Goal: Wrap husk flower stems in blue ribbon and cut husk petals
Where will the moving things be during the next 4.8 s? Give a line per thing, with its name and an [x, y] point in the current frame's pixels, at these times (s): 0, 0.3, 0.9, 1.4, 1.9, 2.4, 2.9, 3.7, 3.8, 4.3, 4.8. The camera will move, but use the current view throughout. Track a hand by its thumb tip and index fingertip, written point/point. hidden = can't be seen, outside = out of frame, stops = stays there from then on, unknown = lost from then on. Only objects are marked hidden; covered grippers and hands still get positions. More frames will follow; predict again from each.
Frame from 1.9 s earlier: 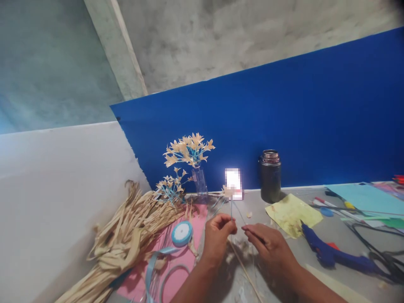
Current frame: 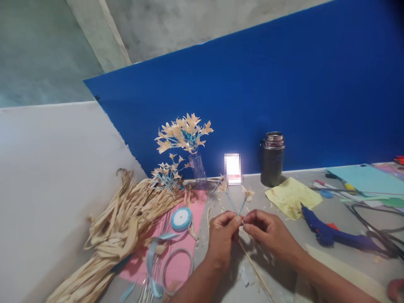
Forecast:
husk flower with blue-wrapped stem: [233, 205] [242, 208] [249, 212] [252, 210] [257, 219] [250, 216] [258, 216] [260, 215] [258, 217] [252, 210] [245, 213]
husk flower with blue-wrapped stem: [243, 205] [252, 213] [260, 216] [264, 216] [266, 222] [263, 218] [267, 221] [268, 219] [267, 220] [264, 213] [255, 216]
left hand: [242, 216]/[240, 228] [251, 226]/[248, 235] [255, 230]/[254, 236] [249, 224]/[256, 233] [258, 251]/[264, 267] [257, 233]/[252, 245] [258, 244]/[268, 264] [259, 247]/[269, 266] [263, 249]/[265, 268] [259, 239]/[260, 247] [252, 228]/[255, 242]
right hand: [244, 223]/[245, 227] [248, 220]/[246, 220] [248, 223]/[247, 223] [251, 226]/[254, 231] [259, 237]/[258, 238] [253, 228]/[254, 230] [260, 236]/[260, 234] [261, 233]/[261, 232] [260, 233]/[259, 232] [255, 221]/[255, 223] [247, 227]/[249, 228]

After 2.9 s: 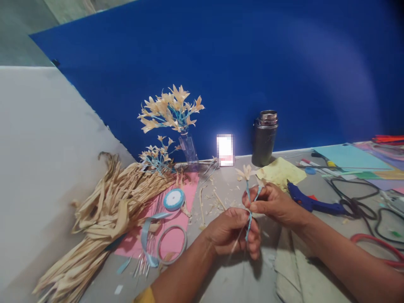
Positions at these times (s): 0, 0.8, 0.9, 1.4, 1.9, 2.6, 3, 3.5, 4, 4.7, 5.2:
husk flower with blue-wrapped stem: [249, 193] [250, 192] [248, 193] [243, 187] [236, 191] [237, 187] [226, 180] [196, 174] [177, 168] [183, 171] [208, 176]
husk flower with blue-wrapped stem: [257, 196] [258, 195] [257, 196] [254, 190] [246, 193] [248, 188] [237, 178] [205, 169] [186, 164] [189, 165] [215, 173]
husk flower with blue-wrapped stem: hidden hidden hidden hidden hidden hidden hidden hidden [208, 167] [222, 158] [225, 173]
left hand: [247, 217]/[255, 233] [248, 219]/[256, 235] [252, 221]/[252, 237] [248, 213]/[249, 220] [242, 203]/[244, 216] [243, 206]/[246, 207] [238, 199]/[242, 206] [213, 185]/[214, 188] [192, 180]/[195, 183] [198, 178]/[197, 183] [222, 187]/[219, 190]
right hand: [250, 209]/[249, 208] [251, 207]/[250, 207] [249, 207]/[249, 207] [245, 197]/[245, 200] [238, 203]/[239, 204] [241, 197]/[246, 204] [243, 188]/[244, 194] [241, 192]/[245, 200] [205, 183]/[204, 176] [215, 182]/[210, 184] [233, 198]/[224, 201]

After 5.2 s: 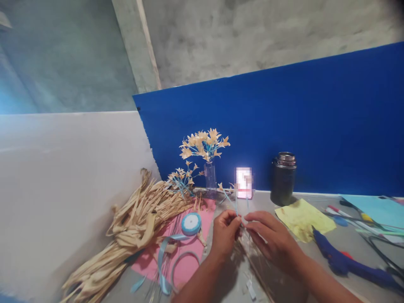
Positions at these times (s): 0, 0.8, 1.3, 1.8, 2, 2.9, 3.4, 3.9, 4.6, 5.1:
husk flower with blue-wrapped stem: [230, 202] [241, 208] [244, 209] [242, 208] [241, 211] [237, 212] [237, 213] [239, 214] stops
husk flower with blue-wrapped stem: [237, 200] [249, 208] [254, 208] [250, 209] [252, 209] [242, 208] [245, 210] [246, 208] [247, 208] [253, 209]
husk flower with blue-wrapped stem: [247, 202] [249, 207] [252, 207] [249, 209] [244, 207] [255, 220] [255, 211] [254, 208] [258, 212] [263, 212]
left hand: [243, 215]/[239, 218] [252, 229]/[253, 228] [255, 231]/[259, 231] [255, 229]/[256, 228] [254, 230]/[255, 230] [250, 224]/[250, 234] [252, 229]/[251, 230] [252, 229]/[253, 231] [254, 231]/[256, 234] [254, 232]/[257, 237]
right hand: [254, 228]/[246, 229] [254, 223]/[252, 224] [253, 224]/[251, 221] [255, 224]/[251, 223] [253, 228]/[252, 227] [252, 237]/[255, 236] [255, 238]/[256, 241] [254, 238]/[255, 239] [251, 229]/[253, 229] [253, 224]/[256, 230]

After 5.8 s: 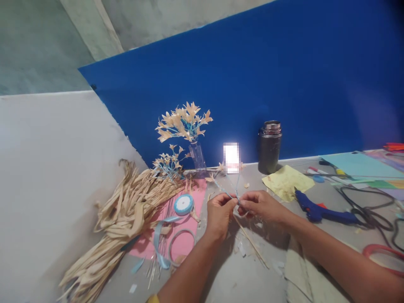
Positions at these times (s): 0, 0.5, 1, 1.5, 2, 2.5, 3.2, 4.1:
husk flower with blue-wrapped stem: [230, 183] [239, 190] [243, 187] [250, 176] [245, 182] [243, 182] [249, 181] [247, 179]
husk flower with blue-wrapped stem: [237, 183] [247, 187] [249, 183] [257, 175] [249, 184] [249, 183] [251, 180] [250, 178]
husk flower with blue-wrapped stem: [222, 189] [229, 192] [228, 193] [223, 201] [220, 199] stops
left hand: [239, 199]/[236, 199] [245, 203]/[240, 202] [243, 204]/[240, 204] [228, 198]/[222, 205] [244, 204]/[251, 215] [246, 204]/[244, 211] [249, 206]/[246, 216] [247, 205]/[249, 213]
right hand: [238, 202]/[240, 208] [242, 196]/[244, 204] [242, 194]/[246, 200] [251, 183]/[254, 189] [245, 195]/[248, 203] [243, 193]/[249, 200] [244, 196]/[250, 204] [242, 193]/[248, 201]

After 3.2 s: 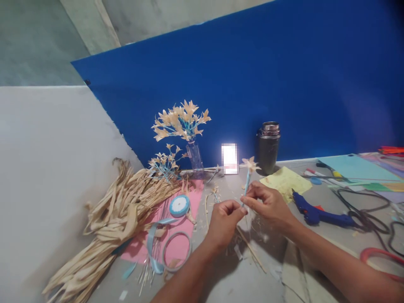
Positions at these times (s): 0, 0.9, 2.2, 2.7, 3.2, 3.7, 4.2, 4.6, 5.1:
husk flower with blue-wrapped stem: [247, 183] [245, 180] [236, 182] [225, 183] [195, 167] [196, 168] [208, 171] [210, 175] [214, 172]
husk flower with blue-wrapped stem: [249, 182] [248, 179] [243, 178] [232, 183] [197, 167] [201, 168] [213, 173] [219, 173] [222, 173]
husk flower with blue-wrapped stem: [219, 199] [219, 199] [219, 199] [219, 199] [216, 209] [215, 201] [211, 183] [221, 177] [227, 177]
left hand: [247, 208]/[243, 218] [244, 207]/[246, 216] [242, 214]/[248, 223] [235, 197]/[233, 197] [207, 183]/[207, 187] [208, 185]/[209, 187] [223, 192]/[223, 192] [225, 194]/[225, 191] [227, 197]/[230, 191]
right hand: [242, 197]/[248, 206] [239, 195]/[246, 203] [237, 200]/[241, 206] [236, 204]/[237, 210] [223, 225]/[228, 225] [230, 199]/[230, 199] [227, 192]/[224, 190] [227, 193]/[226, 195] [227, 194]/[228, 197]

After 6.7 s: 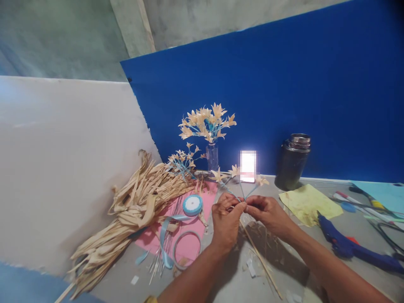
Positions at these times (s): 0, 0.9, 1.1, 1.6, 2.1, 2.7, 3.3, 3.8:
husk flower with blue-wrapped stem: [228, 189] [227, 179] [220, 180] [220, 187] [222, 187] [223, 185] [223, 187] [226, 188]
husk flower with blue-wrapped stem: [241, 186] [233, 179] [229, 180] [231, 184] [231, 185] [232, 185] stops
husk flower with blue-wrapped stem: [252, 190] [237, 189] [238, 190] [237, 194] [243, 191] [244, 189] [246, 190] [249, 190]
left hand: [245, 203]/[247, 206] [238, 198]/[235, 194] [234, 197]/[231, 194] [237, 197]/[236, 202] [241, 202]/[238, 200] stops
right hand: [243, 206]/[244, 211] [243, 207]/[243, 211] [241, 210]/[242, 212] [232, 220]/[237, 222] [241, 205]/[243, 212] [242, 203]/[237, 208] [241, 203]/[239, 206] [242, 201]/[244, 208]

